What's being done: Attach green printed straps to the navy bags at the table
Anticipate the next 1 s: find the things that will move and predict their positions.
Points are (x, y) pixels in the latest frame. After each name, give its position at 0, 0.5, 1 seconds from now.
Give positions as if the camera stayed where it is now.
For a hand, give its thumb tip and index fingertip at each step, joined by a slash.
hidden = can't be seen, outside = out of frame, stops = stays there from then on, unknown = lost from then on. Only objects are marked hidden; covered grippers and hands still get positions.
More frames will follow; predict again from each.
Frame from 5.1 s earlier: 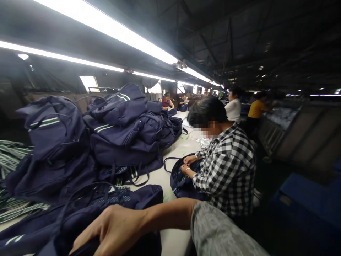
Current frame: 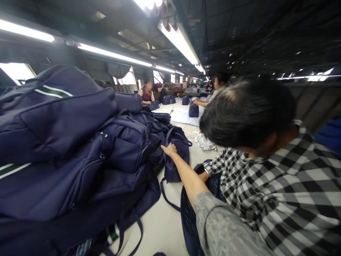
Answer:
right hand: (162, 146)/(171, 144) (156, 207)/(155, 194) unknown

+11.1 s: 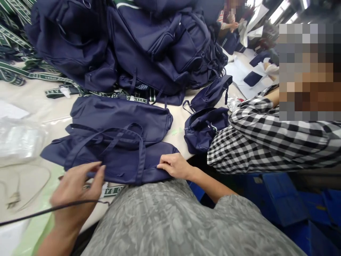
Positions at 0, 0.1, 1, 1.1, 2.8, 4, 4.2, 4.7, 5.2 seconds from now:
navy duffel bag: (113, 158) (114, 158) (124, 161) (124, 160) (127, 155) (133, 151) (121, 153) (125, 151) (128, 151)
left hand: (112, 171)/(111, 162) (122, 171)/(119, 166) (120, 171)/(121, 174) (117, 162)/(118, 166) unknown
right hand: (158, 166)/(164, 169) (157, 167)/(163, 170) (158, 164)/(162, 169) (160, 163)/(163, 167) (150, 140)/(151, 140) (143, 117)/(142, 115) (108, 182)/(101, 159) (118, 145)/(123, 146) (126, 136)/(130, 137)

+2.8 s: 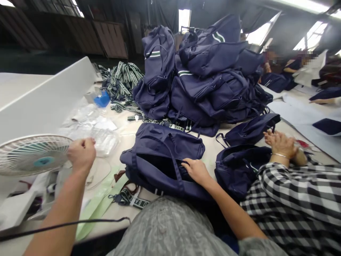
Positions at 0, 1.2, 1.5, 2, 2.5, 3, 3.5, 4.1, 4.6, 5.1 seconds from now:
right hand: (183, 163)/(183, 164) (181, 142)/(180, 140) (147, 189)/(148, 168) (158, 160)/(161, 162) (165, 155)/(167, 156) (159, 170)/(160, 167) (163, 168)/(161, 165) stops

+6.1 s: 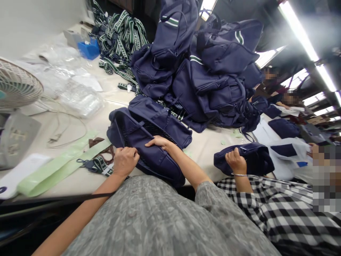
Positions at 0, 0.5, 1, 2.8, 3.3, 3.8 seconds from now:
left hand: (136, 152)/(136, 155) (117, 150)/(118, 152) (127, 152)/(113, 137) unknown
right hand: (146, 137)/(143, 140) (141, 151)/(143, 150) (141, 153)/(140, 156) (220, 147)/(216, 146) (173, 138)/(171, 137) (151, 136)/(150, 136)

